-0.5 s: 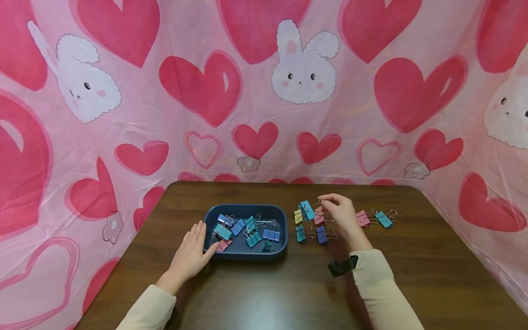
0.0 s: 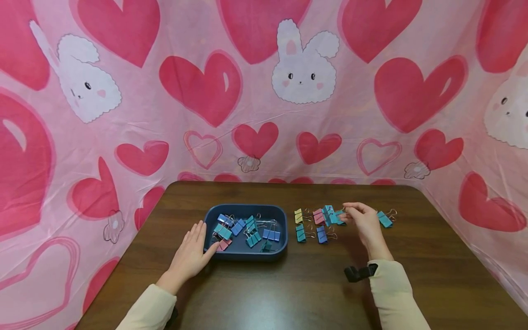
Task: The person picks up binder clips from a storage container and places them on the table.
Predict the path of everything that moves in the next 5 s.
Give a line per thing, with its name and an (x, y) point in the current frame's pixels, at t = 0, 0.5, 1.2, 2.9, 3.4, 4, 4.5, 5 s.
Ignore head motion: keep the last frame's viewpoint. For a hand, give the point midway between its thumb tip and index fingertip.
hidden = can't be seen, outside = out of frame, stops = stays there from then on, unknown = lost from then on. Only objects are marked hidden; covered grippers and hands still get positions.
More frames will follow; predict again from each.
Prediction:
teal binder clip: (331, 214) (343, 227) (344, 236) stops
right hand: (346, 207) (359, 220) (361, 230) (355, 194) (318, 189) (273, 204) (252, 219) (246, 226)

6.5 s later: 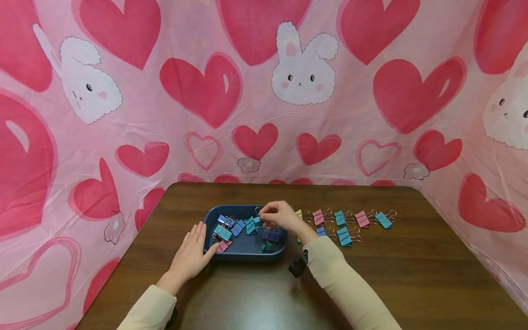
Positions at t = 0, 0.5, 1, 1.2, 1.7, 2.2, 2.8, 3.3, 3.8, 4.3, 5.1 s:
teal binder clip: (257, 223) (282, 210) (310, 202) (320, 199) (347, 201) (362, 213) (367, 228) (367, 236) stops
right hand: (260, 218) (284, 202) (316, 193) (328, 191) (357, 193) (374, 207) (381, 224) (380, 231) (386, 222) (371, 200) (307, 204)

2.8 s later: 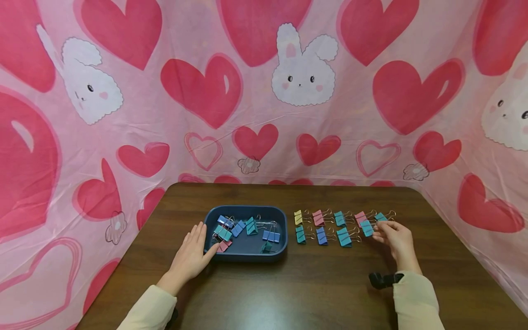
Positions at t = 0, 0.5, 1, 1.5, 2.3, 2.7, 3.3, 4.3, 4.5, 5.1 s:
right hand: (380, 224) (379, 231) (386, 222) (371, 200) (307, 204) (279, 223) (265, 240) (261, 253) (258, 251) (255, 244)

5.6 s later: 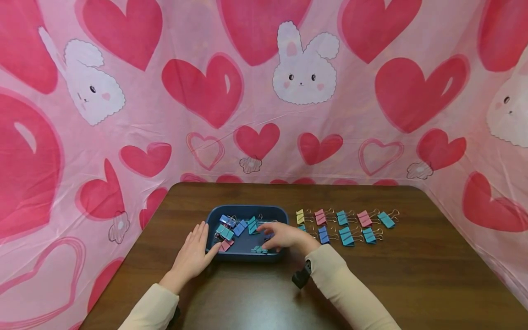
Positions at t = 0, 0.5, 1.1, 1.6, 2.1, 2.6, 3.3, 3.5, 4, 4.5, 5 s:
teal binder clip: (260, 249) (260, 246) (263, 240) (298, 213) (337, 196) (375, 202) (390, 224) (390, 232) stops
right hand: (258, 242) (259, 245) (265, 235) (304, 204) (344, 189) (386, 195) (401, 217) (400, 226) (403, 228) (399, 198) (355, 174)

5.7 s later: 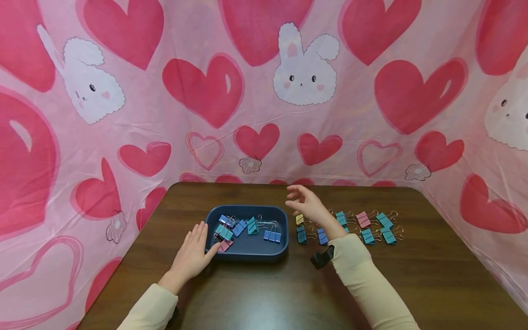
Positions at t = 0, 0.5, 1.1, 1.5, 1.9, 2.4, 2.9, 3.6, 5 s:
blue binder clip: (272, 237) (272, 237) (271, 239) (269, 239) (267, 235) (274, 225) (288, 229) (302, 247) (303, 253)
right hand: (287, 197) (272, 217) (268, 225) (270, 229) (268, 224) (276, 216) (293, 219) (309, 239) (320, 226)

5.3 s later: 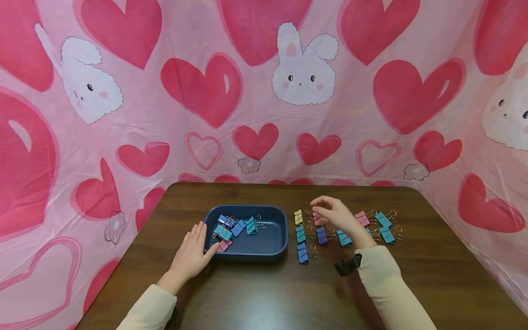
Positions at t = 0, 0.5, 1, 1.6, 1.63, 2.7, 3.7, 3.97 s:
teal binder clip: (252, 225) (252, 225) (252, 225) (252, 225) (252, 225) (251, 231) (262, 230) (270, 225)
right hand: (313, 209) (289, 200) (267, 210) (256, 222) (256, 222) (254, 225) (269, 219) (279, 216)

